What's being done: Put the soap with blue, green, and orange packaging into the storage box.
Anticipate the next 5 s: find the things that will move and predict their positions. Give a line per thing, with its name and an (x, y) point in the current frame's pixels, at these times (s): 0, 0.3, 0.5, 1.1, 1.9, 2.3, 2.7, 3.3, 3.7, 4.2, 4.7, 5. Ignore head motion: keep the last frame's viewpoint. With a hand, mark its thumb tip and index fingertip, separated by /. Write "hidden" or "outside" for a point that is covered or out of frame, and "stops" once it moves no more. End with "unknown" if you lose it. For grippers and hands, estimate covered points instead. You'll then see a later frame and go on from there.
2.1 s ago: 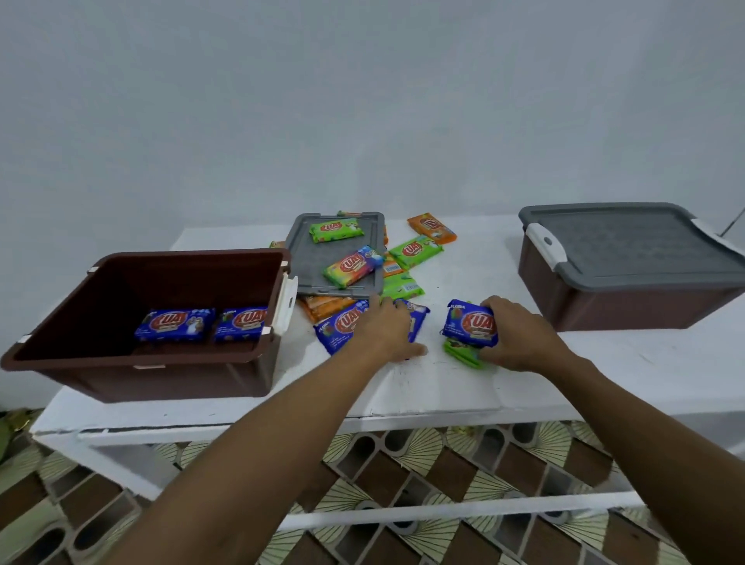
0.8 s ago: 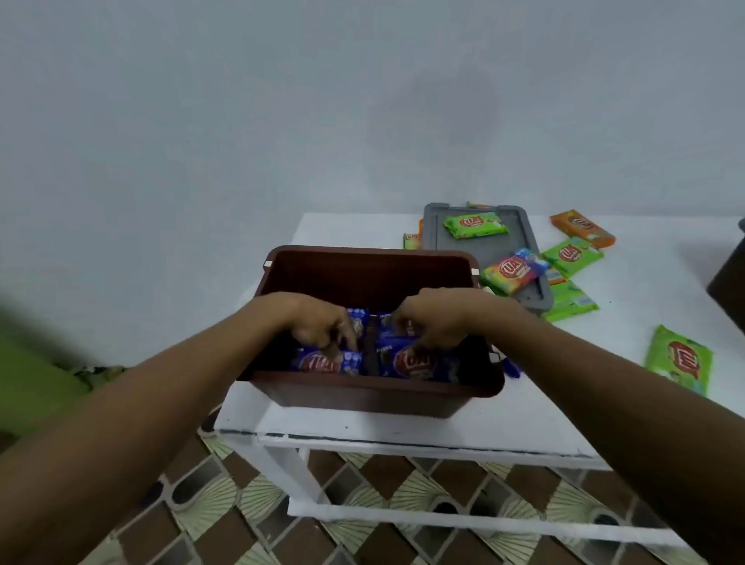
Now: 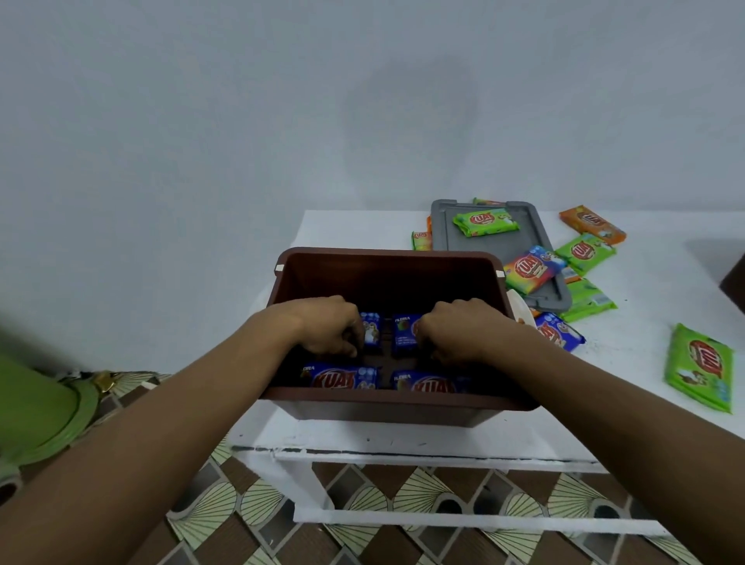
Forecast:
green soap packet: (701, 366) (701, 366) (701, 366) (710, 365) (692, 364) (716, 363) (718, 332) (575, 239) (412, 294) (414, 325) (424, 322) (425, 323)
green soap packet: (585, 299) (585, 299) (585, 299) (585, 299) (585, 299) (624, 304) (632, 286) (446, 261) (361, 321) stops
left hand: (357, 351)/(363, 349) (386, 329)/(393, 317) (444, 293)/(449, 281) (613, 361)/(575, 338) (602, 330)/(592, 297) (621, 301)/(624, 293) (642, 249)/(641, 268) (485, 302)/(470, 230) (351, 348)/(357, 302) (349, 349)/(349, 305) (349, 348)/(348, 306) (358, 310)/(358, 300)
right hand: (426, 351)/(419, 334) (450, 312)/(442, 307) (536, 287)/(515, 281) (690, 404)/(696, 332) (710, 365)/(726, 357) (723, 396)/(726, 351) (726, 354)/outside (589, 205)/(571, 180) (416, 329)/(404, 269) (429, 327)/(411, 301) (441, 319)/(443, 302) (460, 280)/(462, 285)

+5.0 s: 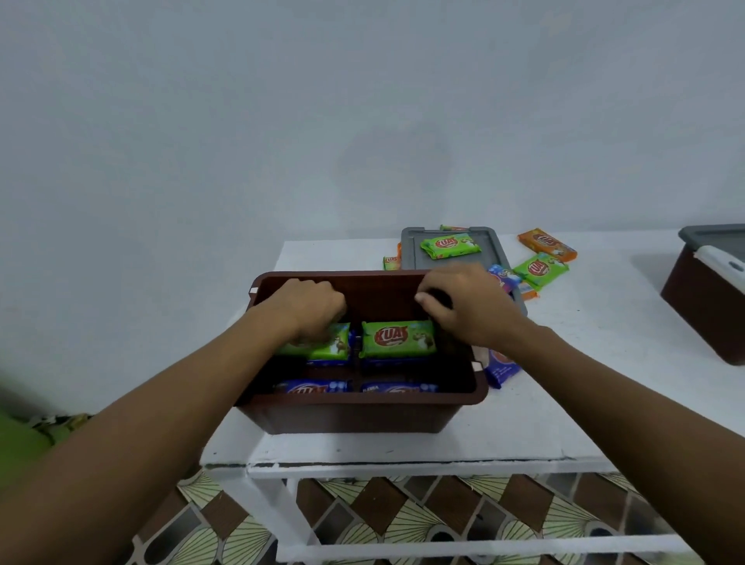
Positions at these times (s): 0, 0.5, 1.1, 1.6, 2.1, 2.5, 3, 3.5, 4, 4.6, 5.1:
green soap packet: (449, 246) (449, 246) (460, 244) (465, 250) (462, 222) (361, 268) (306, 383) stops
green soap packet: (540, 270) (540, 270) (540, 288) (552, 285) (529, 262) (460, 254) (397, 384) stops
blue soap packet: (502, 366) (502, 366) (502, 366) (502, 366) (502, 366) (502, 366) (502, 366) (502, 366) (502, 366) (502, 366) (565, 344)
left hand: (329, 327)/(329, 318) (497, 269)/(488, 259) (470, 264)/(458, 236) (467, 270)/(454, 235) (480, 247)/(459, 210) (383, 253)/(374, 259) (322, 379)/(312, 376) (322, 373)/(321, 355) (319, 345)/(316, 337) (390, 291)/(382, 295) (531, 301)/(517, 284)
right hand: (417, 293)/(420, 298) (572, 308)/(560, 288) (549, 296)/(556, 276) (549, 287)/(569, 270) (542, 250)/(534, 240) (462, 244)/(453, 235) (403, 371)/(386, 367) (399, 371)/(383, 360) (398, 334)/(395, 320) (498, 318)/(482, 303) (581, 366)/(578, 338)

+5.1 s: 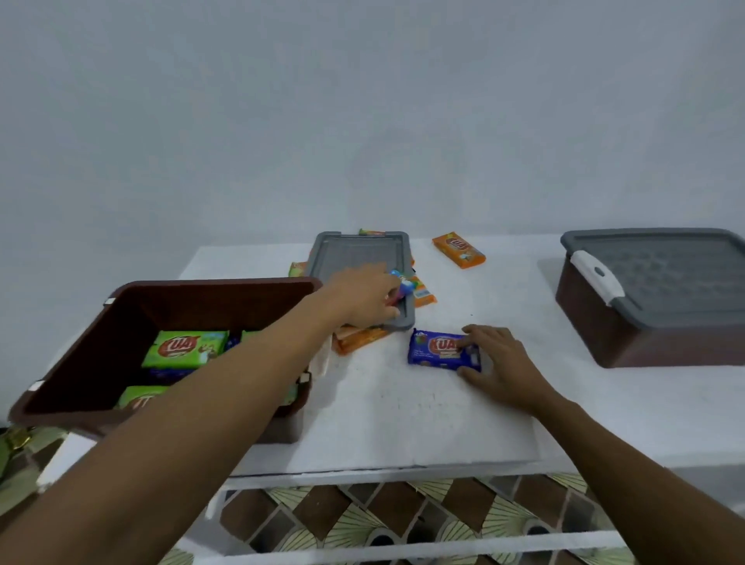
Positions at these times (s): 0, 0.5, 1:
rainbow soap packet: (393, 290) (389, 291) (408, 291)
blue soap packet: (443, 350) (477, 336) (500, 319)
left hand: (400, 308)/(394, 291) (396, 316)/(386, 272) (412, 316)/(408, 269)
right hand: (456, 371)/(458, 343) (474, 362)/(489, 322) (497, 342)/(511, 307)

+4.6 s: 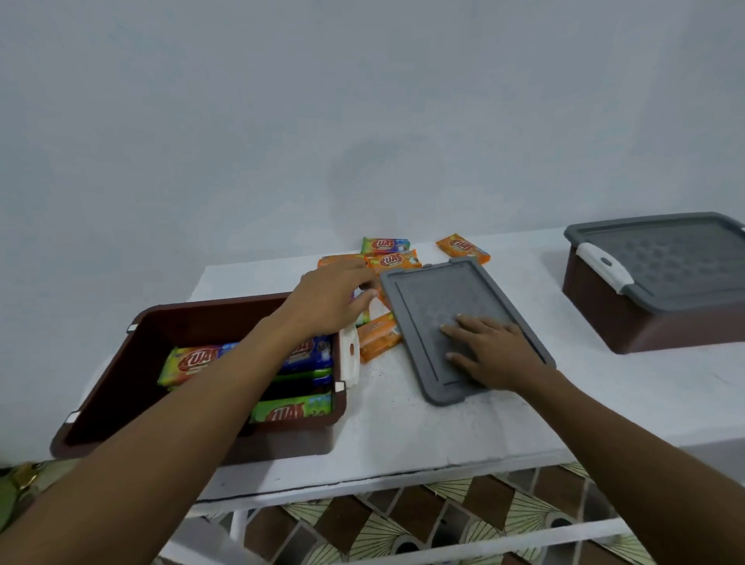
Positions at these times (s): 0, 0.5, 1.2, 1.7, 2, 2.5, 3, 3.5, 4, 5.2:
gray storage box lid: (461, 327) (523, 341) (517, 339) stops
orange soap packet: hidden (433, 302) (417, 292) (424, 265) (452, 256) (457, 254) (322, 300) (269, 406) (268, 409) (289, 408)
orange soap packet: hidden (401, 283) (401, 283) (391, 283) (405, 276) (382, 228) (240, 322) (191, 413) (192, 416) (194, 421)
left hand: (374, 289)/(373, 290) (381, 267)/(389, 272) (341, 249)/(351, 252) (383, 286)/(391, 270) (399, 288)/(402, 271) (389, 223)/(381, 228) (246, 353)/(250, 308) (200, 410)/(208, 399) (200, 410)/(205, 402) (322, 288)/(327, 271)
right hand: (447, 354)/(443, 325) (479, 342)/(490, 333) (425, 309)/(417, 293) (430, 258)/(431, 269) (465, 246)/(462, 264) (459, 251)/(451, 243) (317, 325)/(318, 276) (286, 411)/(279, 395) (280, 399)/(275, 392) (414, 263)/(407, 264)

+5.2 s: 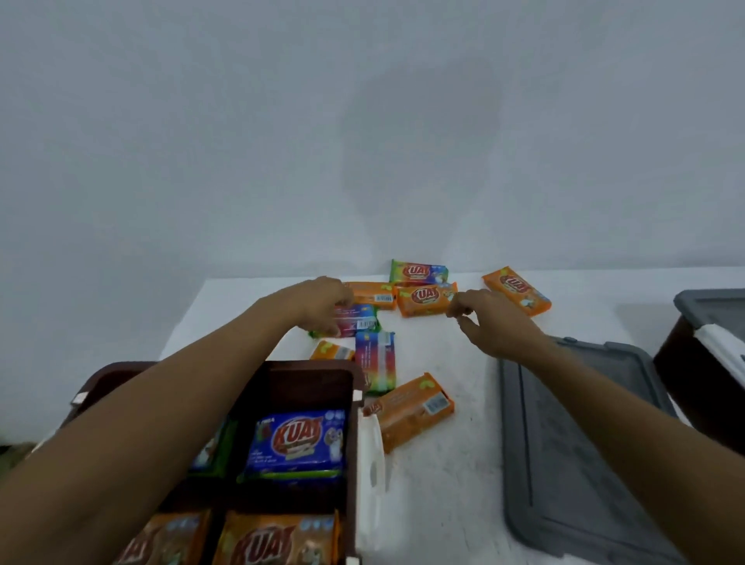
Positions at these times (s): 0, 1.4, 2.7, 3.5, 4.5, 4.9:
rainbow soap packet: (349, 319) (320, 281) (203, 428) stops
rainbow soap packet: (419, 273) (413, 277) (291, 430) (300, 429) stops
orange soap packet: (410, 410) (410, 410) (410, 410) (410, 410) (485, 341) (511, 340)
left hand: (339, 332)/(347, 308) (330, 315)/(324, 259) (180, 476)/(208, 416) (229, 393)/(206, 391) (416, 313)/(414, 294) (422, 326)/(436, 287)
right hand: (459, 315)/(449, 313) (396, 300)/(401, 270) (284, 459)/(286, 412) (400, 377)/(388, 376) (498, 327)/(503, 347) (522, 342)/(516, 334)

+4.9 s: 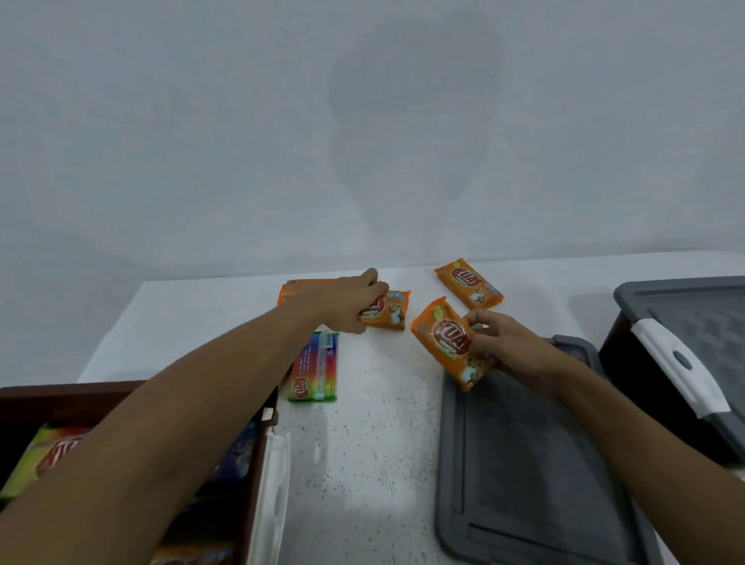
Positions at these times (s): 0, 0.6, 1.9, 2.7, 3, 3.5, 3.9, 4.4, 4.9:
orange soap packet: (452, 341) (391, 358) outside outside stops
orange soap packet: (381, 309) (290, 283) outside stops
orange soap packet: (304, 291) (304, 291) (304, 291) (304, 291) (304, 291) (304, 291) (304, 291) (321, 289) (260, 274)
orange soap packet: (468, 284) (468, 284) (468, 284) (468, 284) (468, 284) (468, 284) (468, 284) (446, 271) (380, 289)
left hand: (366, 328)/(383, 285) (307, 316)/(302, 257) (43, 559)/outside outside/(13, 549) (63, 472)/(59, 486) (252, 318)/(257, 320) (307, 315)/(321, 280) (314, 301)/(319, 285) (260, 253)/(266, 259)
right hand: (462, 343)/(457, 336) (366, 358)/(376, 338) outside/(153, 536) (146, 542)/(140, 532) (183, 491)/(177, 493) (369, 376)/(355, 373) (431, 318)/(430, 296) (443, 278)/(452, 267) (375, 265)/(363, 280)

